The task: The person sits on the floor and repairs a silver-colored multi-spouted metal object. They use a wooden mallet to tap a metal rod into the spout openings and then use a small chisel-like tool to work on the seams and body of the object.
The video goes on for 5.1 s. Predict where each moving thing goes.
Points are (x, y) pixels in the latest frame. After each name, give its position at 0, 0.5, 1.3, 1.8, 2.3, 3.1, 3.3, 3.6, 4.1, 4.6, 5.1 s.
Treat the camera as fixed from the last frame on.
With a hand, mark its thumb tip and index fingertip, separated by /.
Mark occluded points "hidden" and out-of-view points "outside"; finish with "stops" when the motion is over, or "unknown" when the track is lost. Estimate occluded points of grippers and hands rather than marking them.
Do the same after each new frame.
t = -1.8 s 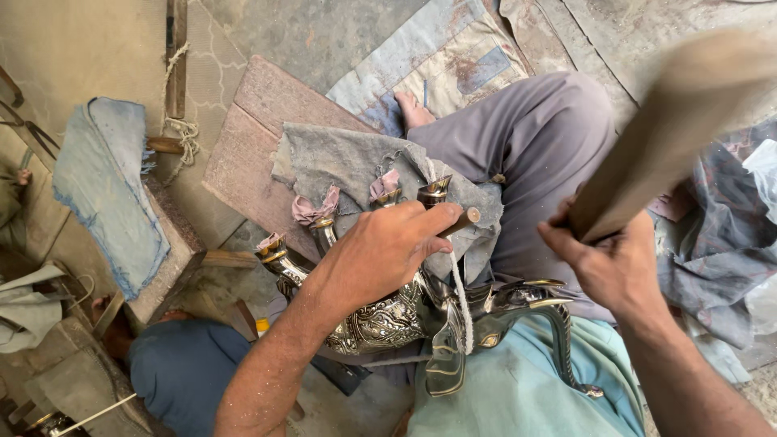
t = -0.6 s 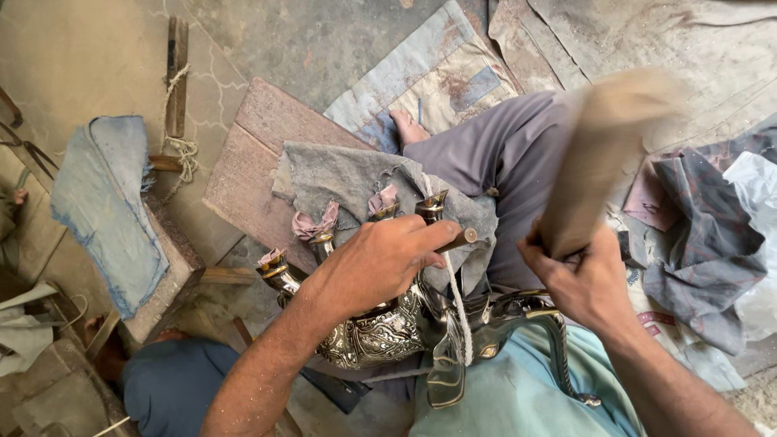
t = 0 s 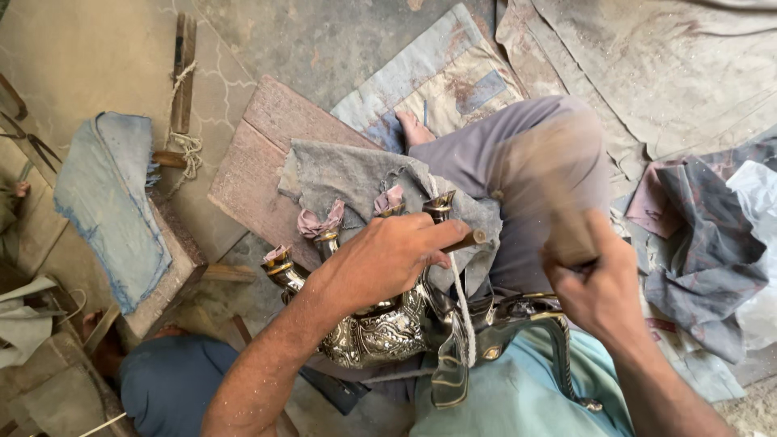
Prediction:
wooden mallet bar: (559, 200) (603, 205) (543, 215) (540, 209) (575, 113) (507, 181) (509, 187) (513, 156) (515, 156) (517, 177) (485, 132)
small metal chisel: (455, 245) (461, 239) (454, 227) (456, 217) (432, 209) (440, 213) (439, 218) (442, 214) (438, 213) (435, 206) (423, 198)
left hand: (440, 254)/(472, 231) (447, 254)/(466, 227) (456, 241)/(460, 204) (445, 230)/(463, 203) (443, 229)/(435, 190) (446, 233)/(438, 201) (448, 237)/(442, 199) (450, 240)/(438, 212) (447, 238)/(442, 204) (444, 228)/(433, 196) (439, 221)/(422, 200)
right hand: (549, 252)/(560, 236) (562, 263)/(582, 242) (572, 245)/(586, 215) (560, 246)/(577, 228) (562, 210)/(593, 154) (582, 211)/(574, 160) (590, 210)/(576, 174) (596, 212)/(588, 168) (593, 212)/(585, 174) (602, 203)/(592, 160) (585, 161)/(562, 116)

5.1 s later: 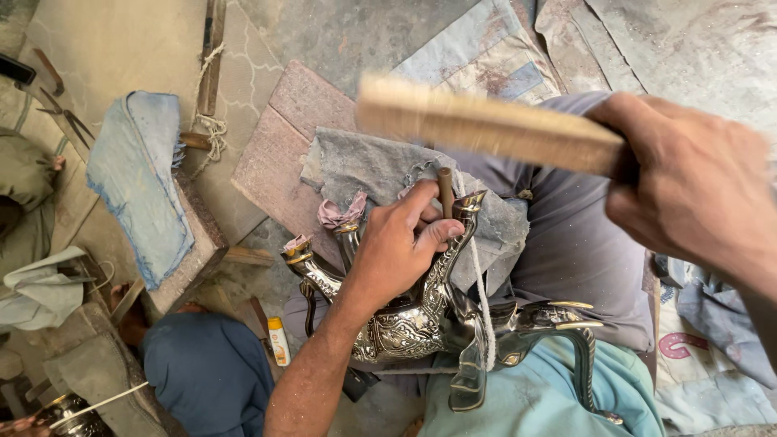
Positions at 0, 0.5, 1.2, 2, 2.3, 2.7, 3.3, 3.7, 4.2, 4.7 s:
wooden mallet bar: (516, 134) (549, 144) (537, 192) (605, 153) (553, 208) (581, 183) (564, 212) (562, 203) (652, 165) (552, 198)
small metal chisel: (447, 200) (434, 198) (469, 231) (472, 236) (469, 238) (460, 215) (496, 232) stops
left hand: (462, 225)/(445, 202) (453, 218)/(436, 202) (472, 251)/(482, 209) (475, 260)/(474, 224) (473, 259)/(464, 228) (475, 234)/(469, 205) (496, 250)/(502, 211) (498, 252)/(509, 214) (497, 250)/(500, 213) (496, 245)/(503, 209)
right hand: (624, 171)/(601, 121) (642, 179)/(627, 132) (609, 218)/(613, 191) (599, 232)/(602, 216) (625, 238)/(626, 208) (620, 249)/(634, 212) (621, 254)/(630, 226) (599, 255)/(615, 238) (597, 247)/(612, 230) (610, 251)/(619, 223)

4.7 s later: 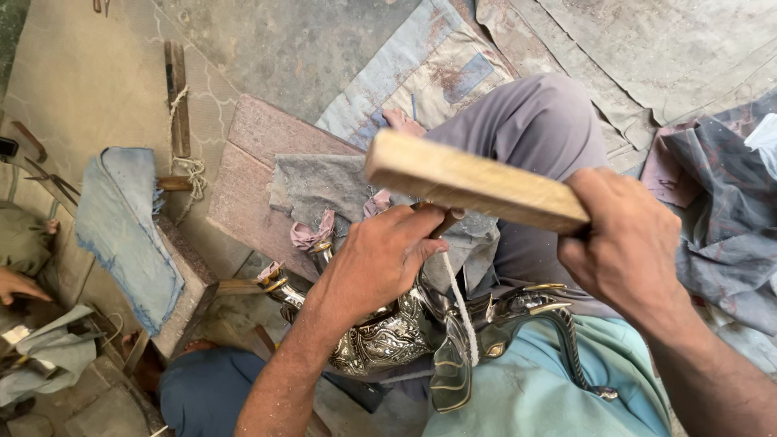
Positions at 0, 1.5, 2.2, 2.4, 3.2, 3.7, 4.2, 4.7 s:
wooden mallet bar: (495, 188) (435, 92) (477, 138) (491, 139) (537, 118) (576, 106) (533, 131) (549, 154)
small metal chisel: (439, 228) (397, 194) (401, 195) (403, 197) (407, 200) (407, 207) (411, 212) (414, 211)
left hand: (443, 245)/(442, 209) (417, 202)/(392, 170) (417, 207)/(394, 175) (417, 207)/(397, 175) (422, 214)/(403, 182) (420, 218)/(406, 186) (424, 223)/(411, 189) (425, 223)/(415, 188)
right hand: (559, 230)/(561, 201) (560, 121)/(538, 87) (580, 157)/(571, 127) (599, 166)/(586, 130) (577, 149)/(583, 109) (594, 152)/(591, 128) (580, 167)/(565, 136) (595, 188)/(580, 139)

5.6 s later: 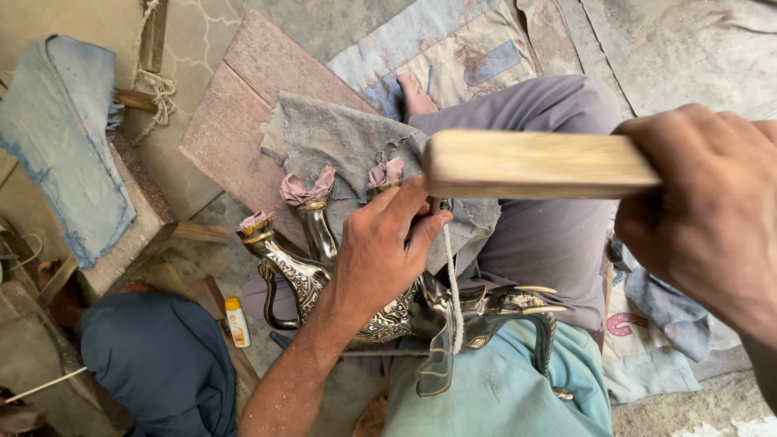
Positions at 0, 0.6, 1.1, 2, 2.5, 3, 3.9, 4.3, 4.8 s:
wooden mallet bar: (571, 165) (574, 150) (620, 89) (610, 91) (539, 115) (541, 128) (577, 142) (614, 94) (594, 124)
small metal chisel: (435, 206) (434, 202) (429, 201) (412, 191) (414, 190) (417, 189) (439, 192) (441, 192) (445, 193)
left hand: (448, 216)/(437, 177) (447, 220)/(436, 178) (442, 224)/(432, 181) (428, 217)/(411, 169) (428, 215)/(413, 177) (433, 211)/(411, 184) (448, 211)/(436, 172) (450, 211)/(440, 171) (453, 212)/(445, 171)
right hand: (637, 181)/(646, 129) (636, 177)/(644, 128) (613, 175)/(628, 130) (608, 188)/(636, 139) (636, 130)/(604, 92) (617, 143)/(591, 100) (664, 182)/(671, 100) (639, 167)/(670, 95) (641, 165)/(674, 100)

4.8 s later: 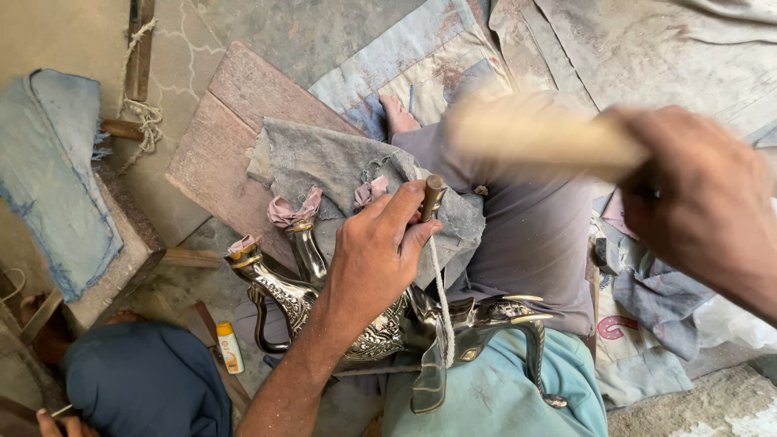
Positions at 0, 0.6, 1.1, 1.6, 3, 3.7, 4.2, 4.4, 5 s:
wooden mallet bar: (565, 140) (655, 90) (579, 133) (550, 178) (600, 150) (604, 130) (603, 150) (584, 176) (565, 198)
small metal chisel: (430, 208) (424, 211) (424, 209) (416, 212) (436, 208) (440, 207) (446, 214) stops
left hand: (438, 226)/(429, 187) (432, 230)/(425, 185) (433, 230)/(427, 186) (427, 224)/(418, 183) (440, 229)/(439, 190) (445, 231)/(443, 190) (448, 234)/(450, 197) (446, 234)/(453, 196) (445, 224)/(455, 188)
right hand: (610, 177)/(634, 116) (609, 182)/(620, 137) (609, 184)/(609, 129) (606, 207)/(600, 159) (627, 186)/(653, 154) (616, 185)/(618, 162) (609, 200)/(617, 175) (612, 207)/(624, 183) (611, 231)/(621, 197)

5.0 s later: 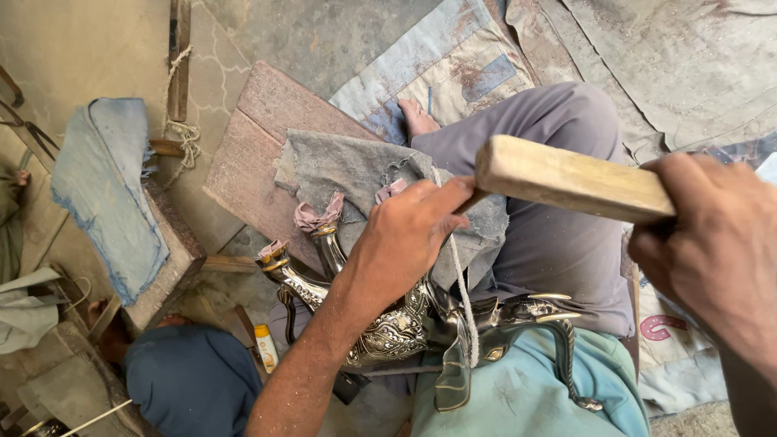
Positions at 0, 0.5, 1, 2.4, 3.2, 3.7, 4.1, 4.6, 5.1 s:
wooden mallet bar: (589, 185) (587, 183) (726, 95) (577, 106) (520, 126) (538, 112) (535, 137) (582, 126) (589, 153)
small metal chisel: (465, 204) (485, 195) (439, 190) (413, 198) (408, 200) (409, 199) (412, 198) (422, 191) (238, 365)
left hand: (463, 217)/(470, 180) (460, 215)/(478, 187) (451, 206)/(438, 169) (431, 215)/(411, 181) (426, 211)/(403, 183) (428, 212)/(407, 186) (429, 214)/(411, 186) (432, 210)/(420, 173) (266, 350)/(238, 348)
right hand: (641, 217)/(649, 180) (620, 209)/(629, 202) (625, 177)/(656, 148) (632, 168)/(636, 116) (606, 110)/(593, 57) (600, 147)/(581, 110) (616, 163)/(602, 116) (612, 165)/(622, 138) (558, 186)/(572, 191)

